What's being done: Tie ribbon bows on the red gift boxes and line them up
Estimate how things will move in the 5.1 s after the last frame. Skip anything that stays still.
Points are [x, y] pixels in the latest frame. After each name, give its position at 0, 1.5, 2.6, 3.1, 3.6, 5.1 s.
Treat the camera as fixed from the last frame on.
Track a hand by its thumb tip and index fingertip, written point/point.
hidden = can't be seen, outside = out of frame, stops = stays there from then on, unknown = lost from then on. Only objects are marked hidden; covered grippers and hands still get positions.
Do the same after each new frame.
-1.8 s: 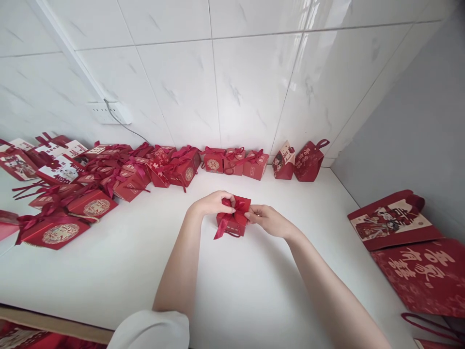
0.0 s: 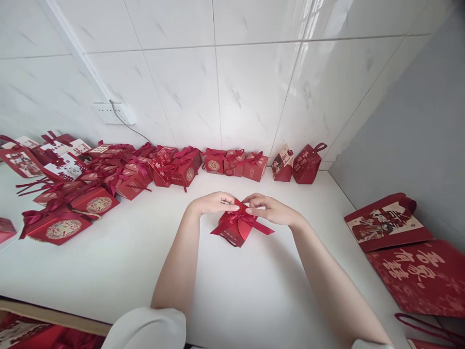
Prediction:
red gift box with ribbon bow: [236, 224] [241, 236] [248, 228] [250, 230] [251, 231] [255, 239]
left hand: [241, 209]/[231, 215] [236, 224]/[225, 233] [249, 230]/[244, 228] [250, 231]/[243, 229] [251, 232]/[241, 230] [253, 233]/[253, 232]
right hand: [249, 210]/[253, 219] [257, 221]/[261, 232] [246, 248]/[240, 253] [245, 257]/[241, 263] [242, 269]/[240, 278] [260, 220]/[261, 231]

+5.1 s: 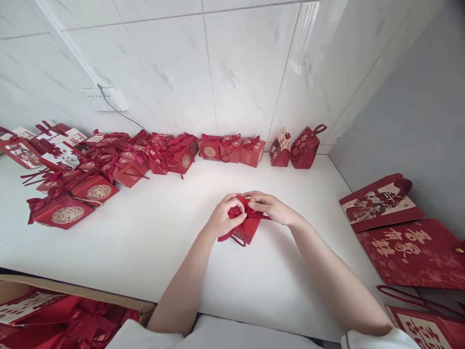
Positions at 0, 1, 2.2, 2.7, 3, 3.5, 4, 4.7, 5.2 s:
red gift box with ribbon bow: [245, 220] [244, 221] [243, 219] [246, 222] [245, 222] [244, 223] [241, 217] [235, 219] [237, 219]
left hand: [244, 215]/[244, 214] [245, 214]/[243, 213] [242, 208]/[241, 205] [245, 217]/[244, 216] [245, 214]/[245, 213] [237, 208]/[233, 215] [234, 205]/[229, 215] [231, 199]/[236, 204] [239, 206]/[233, 210]
right hand: [250, 203]/[251, 212] [251, 204]/[257, 211] [253, 202]/[254, 213] [251, 201]/[256, 212] [252, 197]/[255, 210] [255, 198]/[256, 211] [259, 194]/[253, 209] [233, 223]/[236, 223] [252, 222]/[251, 222]

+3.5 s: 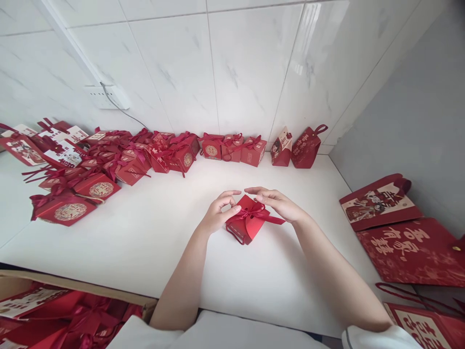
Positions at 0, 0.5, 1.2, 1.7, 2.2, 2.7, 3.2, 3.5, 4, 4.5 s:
red gift box with ribbon bow: [246, 220] [243, 215] [237, 217] [239, 217] [241, 215] [244, 219] stops
left hand: [239, 206]/[235, 213] [237, 203]/[231, 212] [233, 197]/[238, 202] [242, 204]/[235, 208] [241, 206]/[230, 210] [244, 223]/[241, 209] [247, 211]/[245, 208] [250, 216]/[248, 210] [250, 215]/[248, 216] [230, 201]/[232, 197]
right hand: [257, 196]/[258, 209] [261, 192]/[255, 207] [236, 220]/[238, 220] [255, 219]/[254, 220] [245, 242]/[242, 255] [260, 211]/[256, 214] [260, 213]/[259, 210] [257, 206]/[258, 212] [252, 199]/[256, 210] [272, 190]/[263, 188]

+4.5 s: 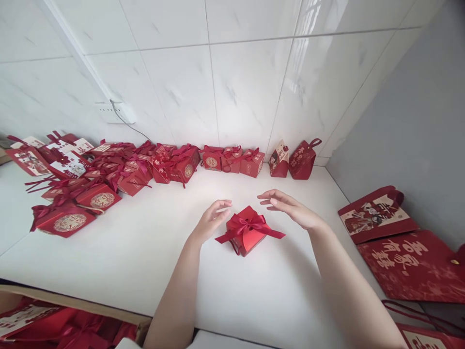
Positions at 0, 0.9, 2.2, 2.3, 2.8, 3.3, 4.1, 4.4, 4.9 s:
red gift box with ribbon bow: [246, 232] [238, 209] [245, 208] [246, 208] [244, 208] [247, 204] [235, 196] [243, 199] [234, 191]
left hand: [230, 212]/[233, 207] [238, 227]/[231, 196] [236, 224]/[235, 196] [236, 224]/[235, 196] [237, 222]/[233, 194] [240, 217]/[232, 194] [218, 196]/[226, 192] [229, 200]/[226, 188] [225, 199]/[220, 188]
right hand: [271, 201]/[263, 199] [248, 225]/[248, 216] [251, 220]/[258, 189] [252, 222]/[258, 189] [251, 222]/[257, 192] [260, 207]/[258, 191] [273, 198]/[258, 193] [251, 209]/[253, 194] [248, 213]/[250, 192]

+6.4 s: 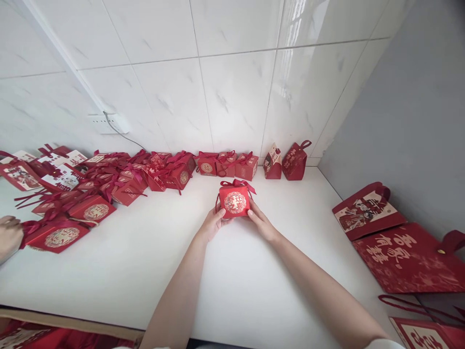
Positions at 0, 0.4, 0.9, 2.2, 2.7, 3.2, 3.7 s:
red gift box with ribbon bow: [235, 200] [238, 200] [239, 201] [245, 199] [237, 201] [242, 203] [241, 202]
left hand: [225, 209]/[229, 201] [228, 208]/[231, 200] [228, 209]/[232, 203] [233, 209]/[228, 195] [239, 213]/[223, 191] [226, 204]/[227, 196] [229, 206]/[232, 198]
right hand: [249, 210]/[246, 195] [250, 211]/[249, 194] [250, 211]/[252, 194] [248, 213]/[260, 194] [247, 217]/[252, 198] [250, 213]/[257, 198] [253, 210]/[254, 208]

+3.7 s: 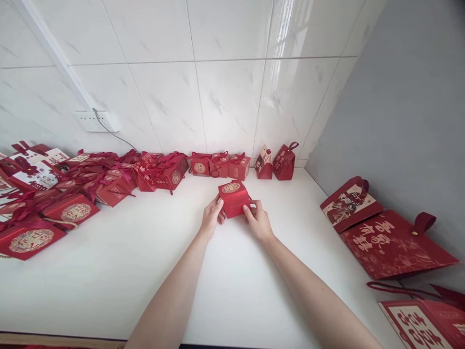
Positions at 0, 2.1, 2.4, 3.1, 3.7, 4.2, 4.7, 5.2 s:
red gift box with ribbon bow: [235, 199] [234, 202] [234, 203] [237, 199] [237, 205] [232, 203] [227, 206] [231, 212]
left hand: [223, 201]/[226, 195] [219, 201]/[222, 202] [217, 200]/[220, 205] [226, 215]/[226, 214] [234, 224]/[224, 196] [230, 218]/[219, 194] [217, 203]/[216, 193] [228, 219]/[232, 211]

